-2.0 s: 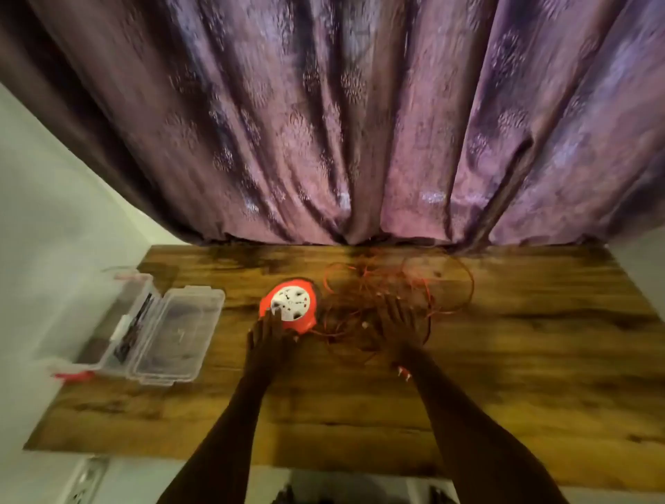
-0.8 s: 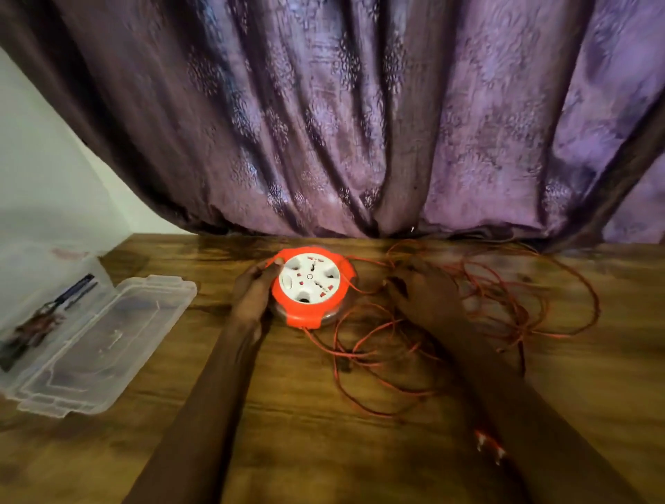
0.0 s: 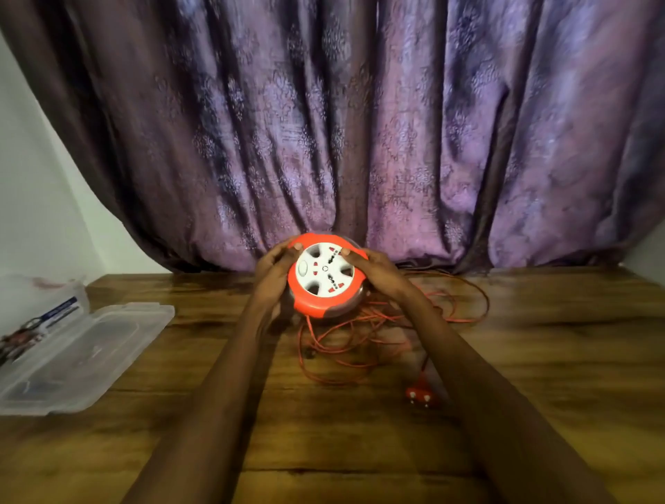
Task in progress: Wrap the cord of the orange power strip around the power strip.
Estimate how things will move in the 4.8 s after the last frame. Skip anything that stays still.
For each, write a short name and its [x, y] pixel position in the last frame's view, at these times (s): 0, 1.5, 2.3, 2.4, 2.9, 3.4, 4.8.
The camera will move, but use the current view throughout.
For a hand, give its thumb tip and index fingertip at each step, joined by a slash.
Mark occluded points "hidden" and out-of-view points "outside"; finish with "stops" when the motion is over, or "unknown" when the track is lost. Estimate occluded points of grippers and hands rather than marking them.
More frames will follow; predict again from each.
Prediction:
round orange and white power strip with cord: [325, 273] [459, 230] [394, 265] [372, 268] [351, 250] [355, 241] [351, 262]
left hand: [303, 249]/[303, 245] [453, 335]/[428, 301] [338, 314]/[336, 301] [311, 313]/[311, 300] [313, 299]/[321, 290] [341, 264]/[334, 267] [330, 271]/[325, 269]
right hand: [343, 254]/[338, 263] [483, 237]/[490, 240] [412, 267]/[421, 272] [390, 270]/[398, 271] [370, 256]/[374, 257] [385, 257]/[393, 222] [376, 267]/[377, 262]

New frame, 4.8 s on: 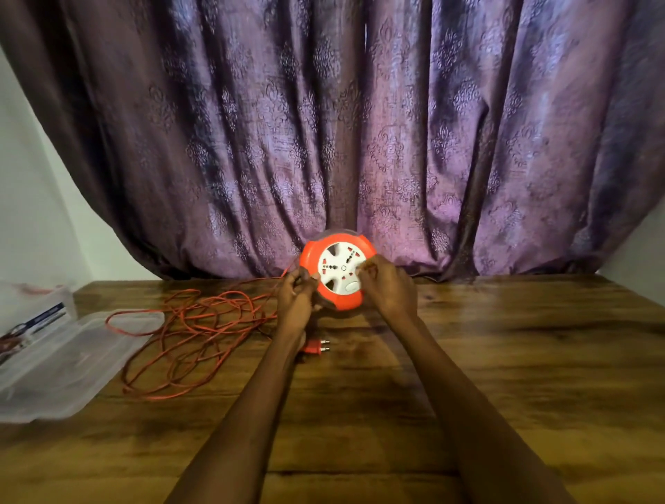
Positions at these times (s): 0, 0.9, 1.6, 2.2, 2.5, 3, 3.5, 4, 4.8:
round orange and white power strip with cord: [340, 269] [364, 275] [344, 278] [338, 277] [331, 288] [363, 280] [330, 289] [348, 280] [348, 278]
left hand: [319, 278]/[314, 275] [343, 288]/[331, 273] [322, 279]/[320, 274] [313, 276]/[310, 270] [308, 281]/[310, 275] [342, 289]/[332, 274] [307, 275]/[310, 267] [328, 284]/[320, 274] [320, 280]/[319, 275]
right hand: [363, 274]/[365, 268] [368, 258]/[363, 283] [346, 296]/[342, 264] [351, 277]/[360, 286] [340, 314]/[324, 295] [364, 263]/[361, 288] [342, 309]/[325, 289] [341, 291]/[357, 263] [367, 272]/[366, 272]

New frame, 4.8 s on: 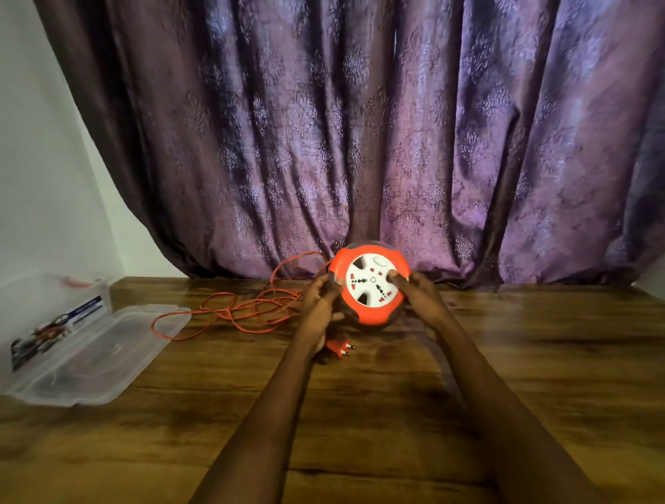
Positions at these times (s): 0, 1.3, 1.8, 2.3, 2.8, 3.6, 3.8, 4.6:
round orange and white power strip with cord: [371, 282] [367, 265] [354, 291] [343, 301] [344, 305] [290, 244] [285, 238] [362, 276]
left hand: [343, 283]/[342, 277] [269, 265]/[269, 279] [322, 242]/[325, 246] [344, 257]/[334, 277] [325, 272]/[330, 266] [264, 250]/[266, 252] [256, 240]/[258, 243] [323, 256]/[326, 257]
right hand: [390, 276]/[389, 277] [387, 258]/[393, 246] [365, 267]/[363, 260] [350, 280]/[355, 243] [353, 278]/[354, 255] [365, 297]/[363, 293] [367, 354]/[360, 354] [383, 260]/[382, 254]

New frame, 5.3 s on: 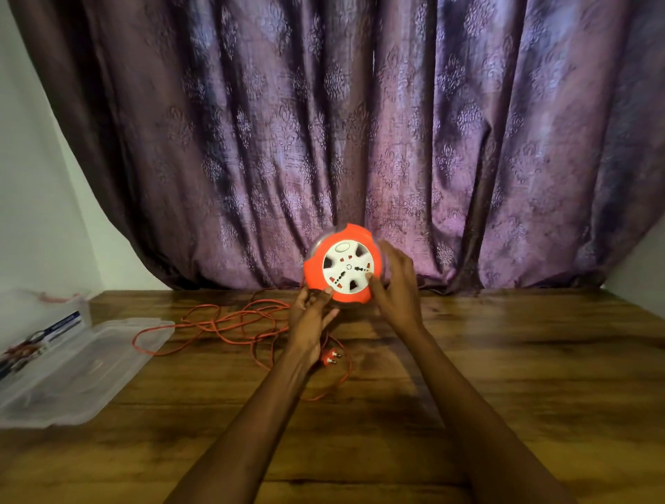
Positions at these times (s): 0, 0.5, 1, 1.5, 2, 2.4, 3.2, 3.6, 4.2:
round orange and white power strip with cord: [346, 265] [354, 275] [356, 284] [366, 289] [364, 283] [345, 309] [361, 287] [349, 291] [350, 297]
left hand: [331, 291]/[326, 284] [340, 299]/[339, 296] [340, 304]/[340, 302] [325, 297]/[331, 310] [295, 292]/[295, 305] [291, 278]/[291, 288] [258, 282]/[265, 281] [241, 278]/[249, 294] [225, 310]/[212, 311]
right hand: [371, 272]/[381, 243] [351, 293]/[359, 263] [362, 271]/[361, 294] [383, 272]/[383, 271] [384, 263]/[391, 261] [351, 279]/[358, 273] [377, 260]/[385, 259] [365, 265]/[372, 264] [368, 273]/[375, 270]

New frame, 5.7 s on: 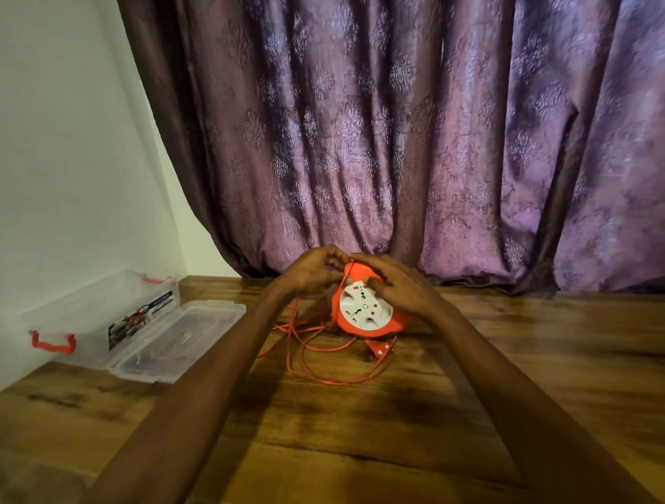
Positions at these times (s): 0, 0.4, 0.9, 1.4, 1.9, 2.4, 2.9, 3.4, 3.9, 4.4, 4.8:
round orange and white power strip with cord: [368, 302] [362, 299] [315, 246] [333, 233] [414, 273] [440, 246] [439, 251] [417, 247] [413, 255] [434, 253] [429, 246]
left hand: [345, 283]/[346, 264] [340, 283]/[343, 266] [287, 251]/[288, 252] [305, 241]/[307, 247] [384, 257]/[387, 260] [412, 273]/[420, 285] [324, 291]/[331, 287] [304, 292]/[306, 286] [329, 323]/[335, 312] [337, 299]/[329, 312] [398, 277]/[391, 299]
right hand: [366, 281]/[353, 253] [365, 268]/[372, 255] [403, 272]/[417, 274] [373, 282]/[365, 276] [436, 260]/[429, 261] [462, 259]/[466, 256] [464, 258]/[465, 255] [441, 254]/[439, 251] [436, 260]/[431, 260] [455, 261]/[448, 263] [446, 263]/[454, 257]

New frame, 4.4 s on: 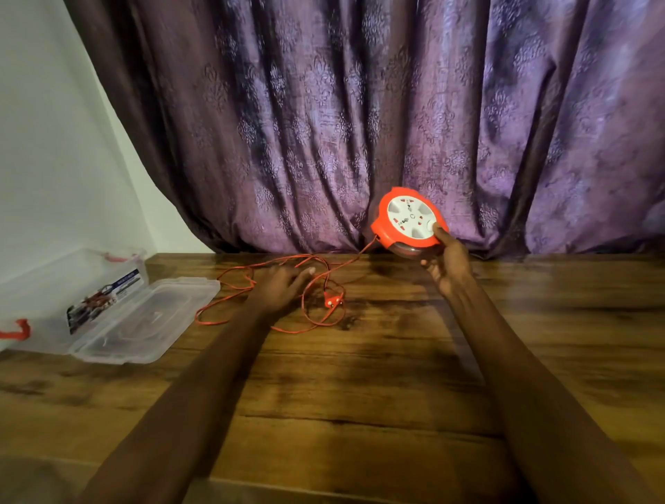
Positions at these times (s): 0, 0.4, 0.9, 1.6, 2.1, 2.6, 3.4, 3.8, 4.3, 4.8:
round orange and white power strip with cord: [410, 220] [406, 212] [377, 224] [393, 239] [370, 246] [398, 245] [380, 253] [387, 245] [385, 247] [409, 235]
left hand: [313, 270]/[306, 284] [373, 245]/[368, 267] [362, 244]/[358, 236] [378, 259]/[373, 240] [352, 250]/[353, 251] [383, 258]/[376, 242] [360, 253]/[358, 252] [372, 259]/[371, 256] [365, 254]/[366, 246] [349, 241]/[361, 248]
right hand: [431, 227]/[424, 230] [422, 229]/[430, 224] [396, 245]/[405, 212] [396, 230]/[398, 244] [388, 261]/[367, 245] [400, 231]/[397, 253] [399, 270]/[373, 254] [381, 261]/[394, 231] [402, 234]/[415, 246] [435, 224]/[441, 226]

